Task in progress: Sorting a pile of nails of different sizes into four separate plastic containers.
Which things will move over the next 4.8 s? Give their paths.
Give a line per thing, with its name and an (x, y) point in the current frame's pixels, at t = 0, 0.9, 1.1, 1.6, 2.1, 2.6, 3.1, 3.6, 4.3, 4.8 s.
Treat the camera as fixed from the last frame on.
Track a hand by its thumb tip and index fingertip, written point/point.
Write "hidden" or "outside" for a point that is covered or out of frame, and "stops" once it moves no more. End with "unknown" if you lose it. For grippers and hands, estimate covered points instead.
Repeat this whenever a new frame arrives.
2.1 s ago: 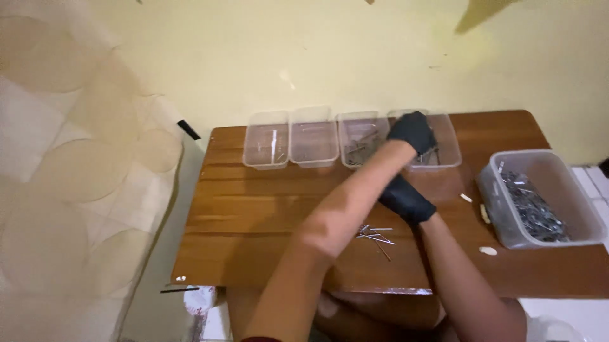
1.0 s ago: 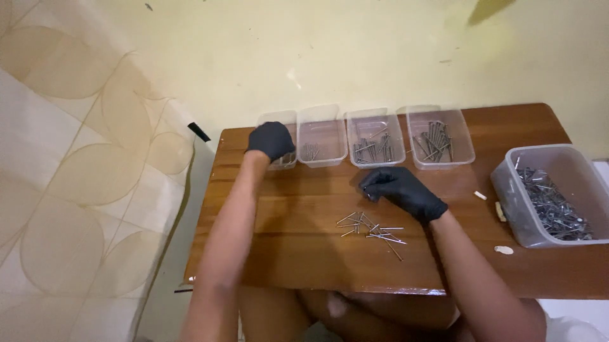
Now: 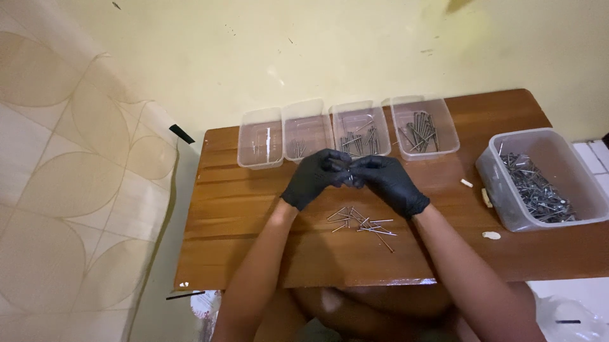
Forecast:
left hand: (348, 174)/(345, 157) (304, 176)/(303, 170) (311, 211)/(315, 203) (308, 196)/(311, 192) (270, 144)/(270, 146) (274, 125)/(275, 123) (302, 128)/(299, 130) (251, 138)/(250, 141) (268, 141)/(271, 132) (344, 171)/(339, 152)
right hand: (354, 171)/(351, 167) (353, 188)/(350, 182) (352, 200)/(348, 194) (357, 212)/(352, 202) (355, 211)/(352, 201) (352, 193)/(353, 187) (345, 193)/(343, 184) (343, 193)/(340, 185) (346, 182)/(345, 168) (347, 176)/(345, 162)

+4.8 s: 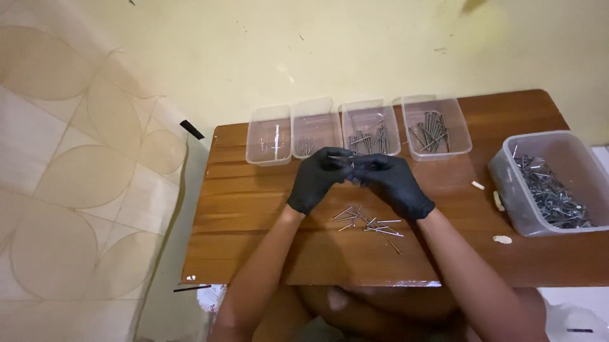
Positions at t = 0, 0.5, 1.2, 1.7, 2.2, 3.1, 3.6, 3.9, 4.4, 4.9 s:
left hand: (352, 169)/(348, 150) (322, 156)/(319, 151) (314, 128)/(315, 127) (317, 128)/(316, 131) (348, 163)/(346, 150) (320, 135)/(315, 128) (303, 121)/(304, 121) (312, 125)/(312, 127) (318, 129)/(316, 126) (352, 159)/(350, 145)
right hand: (354, 174)/(353, 160) (355, 178)/(352, 167) (356, 180)/(355, 168) (353, 184)/(351, 173) (358, 171)/(358, 157) (348, 205)/(349, 199) (337, 215)/(339, 212) (345, 193)/(342, 187) (349, 184)/(344, 172) (357, 171)/(357, 156)

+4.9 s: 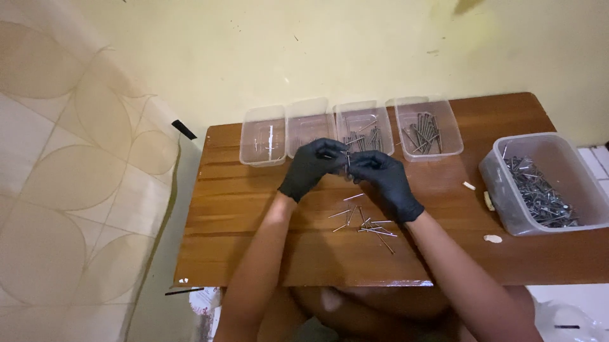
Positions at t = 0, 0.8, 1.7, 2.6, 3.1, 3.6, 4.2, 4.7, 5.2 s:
small bunch of steel nails: (348, 163) (337, 187) (358, 159) (370, 163) hidden hidden (361, 167) (359, 165) (363, 157)
left hand: (345, 158)/(343, 145) (327, 124)/(327, 121) (350, 159)/(350, 144) (361, 132)/(358, 119) (355, 122)/(353, 116) (364, 129)/(364, 132) (346, 161)/(348, 145) (360, 170)/(357, 152) (365, 160)/(363, 144)
right hand: (350, 171)/(350, 156) (340, 194)/(338, 183) (360, 164)/(362, 152) (370, 166)/(364, 149) (362, 195)/(362, 190) (359, 188)/(361, 185) (362, 163)/(368, 150) (358, 167)/(365, 153) (366, 159)/(365, 147)

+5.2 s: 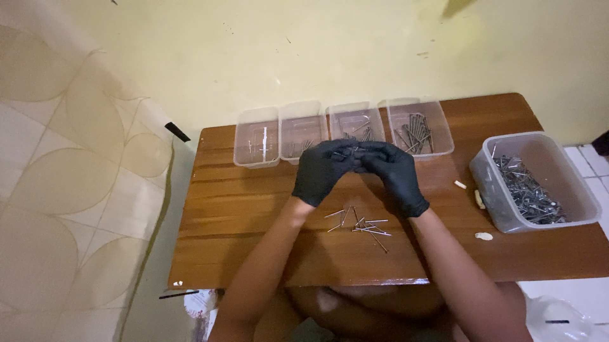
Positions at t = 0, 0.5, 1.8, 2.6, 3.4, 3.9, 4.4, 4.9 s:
small bunch of steel nails: (356, 155) hidden (353, 157) (365, 165) hidden hidden (363, 157) (359, 162)
left hand: (358, 158)/(356, 142) (356, 137)/(357, 122) (351, 153)/(349, 141) (350, 137)/(347, 127) (356, 131)/(359, 126) (359, 125)/(366, 117) (353, 149)/(351, 139) (358, 153)/(354, 142)
right hand: (359, 157)/(358, 145) (344, 217)/(350, 202) (358, 158)/(362, 146) (364, 157)/(366, 150) (361, 186)/(364, 184) (345, 193)/(344, 194) (365, 152)/(364, 141) (359, 158)/(362, 148)

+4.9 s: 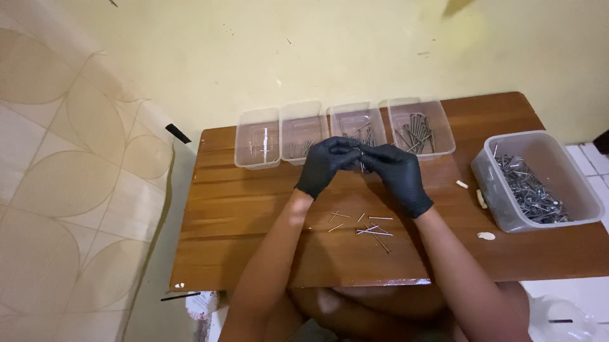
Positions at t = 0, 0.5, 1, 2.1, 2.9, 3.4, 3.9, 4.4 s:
left hand: (361, 153)/(356, 143) (361, 156)/(356, 145) (359, 157)/(354, 149) (367, 152)/(359, 142) (366, 151)/(360, 142) (364, 152)/(359, 143) (332, 121)/(336, 119) (308, 134)/(306, 132)

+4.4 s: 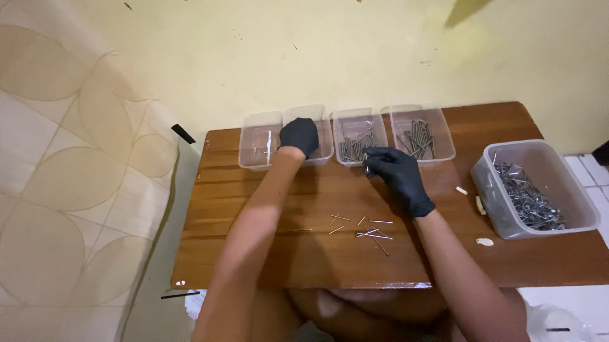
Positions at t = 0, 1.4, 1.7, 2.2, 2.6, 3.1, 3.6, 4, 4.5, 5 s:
small bunch of steel nails: (366, 163) (360, 169) (359, 170) (359, 170) (358, 169) hidden hidden hidden hidden (346, 168)
left hand: (311, 137)/(308, 136) (358, 163)/(352, 154) (357, 166)/(352, 154) (358, 164)/(352, 153) (356, 162)/(350, 153) (309, 135)/(305, 136) (298, 133)/(299, 137) (319, 145)/(318, 141) (315, 143)/(317, 138) (331, 173)/(339, 155)
right hand: (368, 163)/(370, 150) (368, 182)/(353, 166) (364, 181)/(355, 166) (363, 179)/(354, 166) (361, 169)/(355, 159) (338, 213)/(347, 206) (352, 209)/(349, 200) (357, 198)/(357, 194) (349, 200)/(344, 195) (352, 171)/(356, 156)

